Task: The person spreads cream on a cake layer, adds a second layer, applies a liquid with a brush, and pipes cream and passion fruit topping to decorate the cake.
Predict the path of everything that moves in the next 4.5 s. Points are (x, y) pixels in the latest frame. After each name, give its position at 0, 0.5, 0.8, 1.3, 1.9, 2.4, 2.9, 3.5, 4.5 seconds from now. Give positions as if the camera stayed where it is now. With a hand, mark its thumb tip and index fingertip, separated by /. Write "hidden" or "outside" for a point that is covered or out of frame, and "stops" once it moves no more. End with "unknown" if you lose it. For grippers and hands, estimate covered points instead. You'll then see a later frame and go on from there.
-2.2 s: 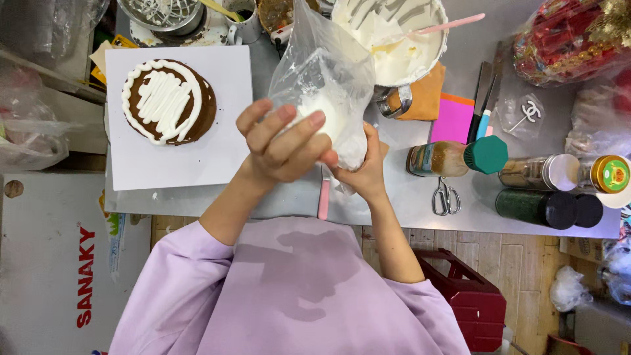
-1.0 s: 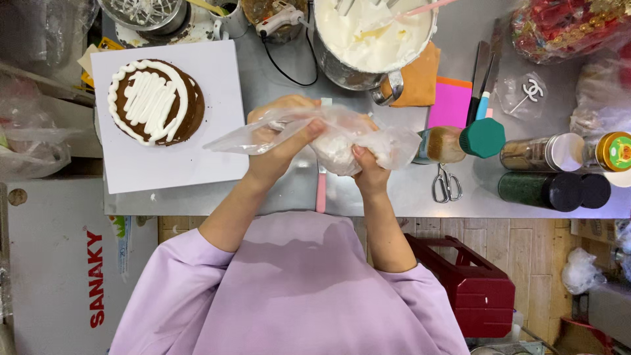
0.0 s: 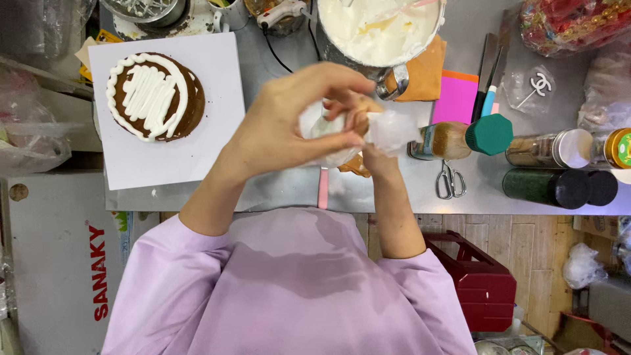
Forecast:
piping bag of white cream: (340, 136) (366, 137) (364, 153) (420, 134) (385, 140) (369, 140) (375, 144) (372, 158) (378, 162)
left hand: (353, 140)/(357, 94) (351, 182)/(357, 122) (343, 160)/(360, 159) (326, 151)/(323, 133) (354, 184)/(352, 152) (354, 190)/(366, 144) (365, 196)/(377, 143) (365, 199)/(376, 148) (354, 199)/(356, 157)
right hand: (364, 127)/(350, 122) (415, 116)/(394, 107) (420, 129)/(384, 138) (524, 123)/(480, 145) (445, 134)/(419, 131) (413, 137)/(391, 107) (425, 146)/(398, 113) (424, 152)/(392, 129) (441, 182)/(412, 145)

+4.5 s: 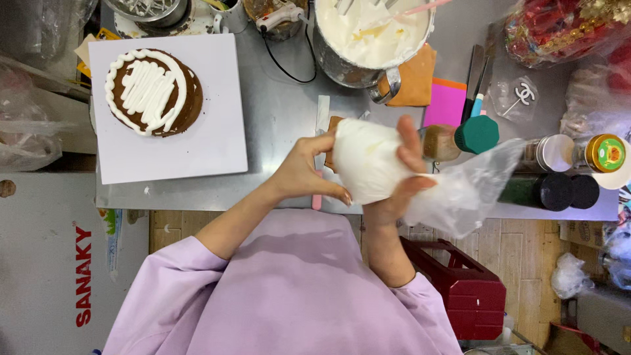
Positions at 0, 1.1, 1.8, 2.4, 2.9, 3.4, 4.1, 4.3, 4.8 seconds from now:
piping bag of white cream: (373, 164) (368, 186) (357, 168) (352, 169) (345, 185) (369, 197) (354, 180) (356, 182) (337, 166)
left hand: (349, 200)/(352, 159) (344, 223)/(333, 213) (349, 199)/(352, 167) (339, 201)/(351, 181) (327, 216)/(341, 190) (325, 234)/(341, 217) (331, 217)/(343, 177) (336, 215)/(347, 167) (323, 180)/(339, 168)
right hand: (433, 183)/(405, 148) (421, 189)/(402, 145) (404, 181)/(380, 148) (404, 165)/(377, 129) (397, 179)/(360, 166) (429, 152)/(401, 175) (397, 164)/(357, 148) (419, 144)/(382, 175) (356, 177)/(326, 127)

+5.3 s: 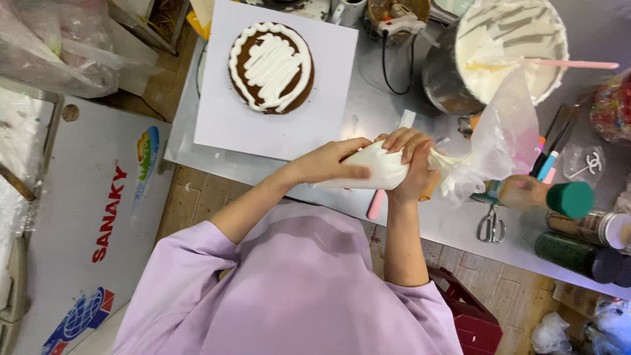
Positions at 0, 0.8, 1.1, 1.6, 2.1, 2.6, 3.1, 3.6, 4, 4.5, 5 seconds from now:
piping bag of white cream: (380, 166) (334, 133) (380, 88) (365, 75) (380, 75) (390, 52) (336, 99) (337, 104) (348, 103) (357, 100) (365, 95)
brown cake on white square board: (273, 71) (273, 71) (273, 71) (273, 68) (263, 72) (275, 79) (267, 84) (268, 84) (261, 77) (267, 81) (259, 79)
left hand: (371, 170)/(376, 150) (285, 152)/(281, 108) (193, 140)/(213, 137) (201, 142)/(245, 144) (161, 124)/(202, 116) (230, 133)/(236, 128) (190, 123)/(221, 121) (179, 136)/(236, 136) (142, 119)/(199, 103) (150, 120)/(209, 110) (136, 123)/(189, 101)
right hand: (426, 145)/(405, 153) (377, 113)/(360, 124) (438, 61)/(415, 77) (413, 33)/(395, 56) (434, 27)/(417, 50) (433, 49)/(427, 32) (366, 71)/(356, 82) (365, 67)/(357, 79) (385, 61)/(378, 75) (394, 56)/(396, 61) (402, 51)/(404, 56)

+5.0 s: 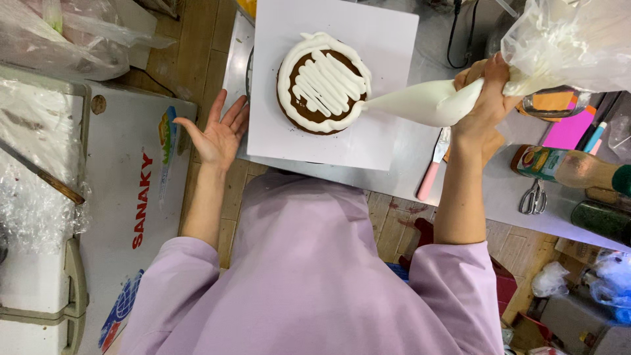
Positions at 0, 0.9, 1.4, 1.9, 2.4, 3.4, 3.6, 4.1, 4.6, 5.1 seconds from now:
piping bag of white cream: (439, 103) (484, 75) (390, 50) (345, 67) (496, 30) (398, 93) (410, 77) (407, 32) (384, 7) (361, 25)
left hand: (173, 122)/(224, 90) (206, 131)/(250, 109) (202, 138)/(240, 113) (202, 141)/(236, 116) (200, 136)/(237, 113) (207, 130)/(243, 110) (207, 130)/(243, 110) stops
right hand: (495, 60)/(494, 66) (578, 65)/(537, 26) (468, 10)/(431, 34) (382, 13)/(372, 48) (580, 40)/(548, 19) (459, 50)/(430, 79) (468, 27)/(443, 56) outside outside outside

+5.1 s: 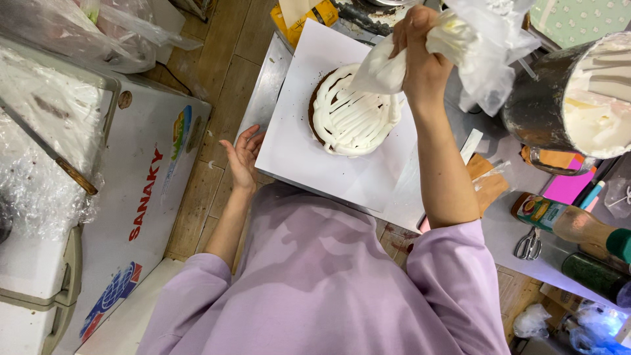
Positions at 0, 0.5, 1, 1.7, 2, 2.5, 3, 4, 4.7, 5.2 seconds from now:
piping bag of white cream: (386, 67) (373, 67) (440, 70) (442, 174) (445, 168) stops
bottle of passion fruit sauce: (560, 219) (560, 219) (560, 219) (560, 219) (560, 219) (549, 219) (469, 264) (504, 194) (498, 145) (502, 138)
green bottle cap: (620, 244) (620, 244) (620, 244) (620, 244) (620, 244) (617, 238) (555, 261) (424, 144) (282, 133) (285, 157)
left hand: (221, 142)/(258, 126) (222, 142)/(258, 126) (227, 145)/(257, 128) (344, 202)/(350, 190) (388, 235)/(396, 228) (461, 282)/(476, 278) (590, 339)/outside (406, 184)/(439, 134) (264, 122)/(289, 151) (265, 147)/(291, 175)
right hand: (413, 21)/(406, 28) (406, 16)/(394, 33) (517, 34)/(496, 35) (480, 166)/(456, 163) (504, 193)/(507, 182) (598, 239)/(630, 243) (524, 284)/(554, 259) (431, 176)/(465, 162) (429, 136)/(434, 124) (416, 127)/(432, 115)

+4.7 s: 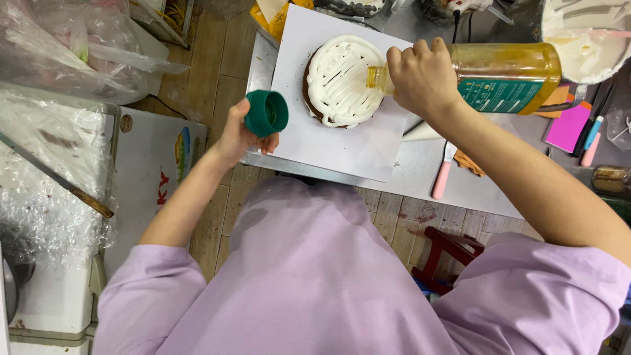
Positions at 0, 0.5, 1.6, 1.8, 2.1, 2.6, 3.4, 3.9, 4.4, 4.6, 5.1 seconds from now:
piping bag of white cream: (424, 131) (424, 131) (424, 131) (424, 131) (424, 131) (424, 131) (424, 131) (424, 131) (450, 131) (464, 163) (432, 153)
bottle of passion fruit sauce: (478, 78) (478, 69) (442, 171) (463, 188) (497, 203) (516, 206) (547, 211) (538, 210) (569, 191) stops
green bottle cap: (265, 112) (274, 138) (399, 157) (446, 175) (528, 194) (613, 237) (598, 213) (581, 224) outside stops
left hand: (243, 99)/(275, 128) (252, 129)/(285, 154) (384, 184)/(389, 123) (438, 202)/(420, 151) (508, 216)/(470, 180) (564, 249)/(575, 236) (584, 276)/(586, 251) (535, 218)/(555, 198) (444, 150)/(458, 126) (455, 179)/(477, 160) (319, 123)/(314, 106)
right hand: (407, 83)/(408, 68) (393, 78)/(404, 60) (392, 175)/(410, 145) (416, 183)/(439, 163) (472, 195)/(498, 186) (500, 216)/(520, 203) (536, 213)/(552, 204) (528, 206)/(537, 199) (522, 197)/(542, 200) (477, 200)/(483, 190) (452, 131)/(438, 128)

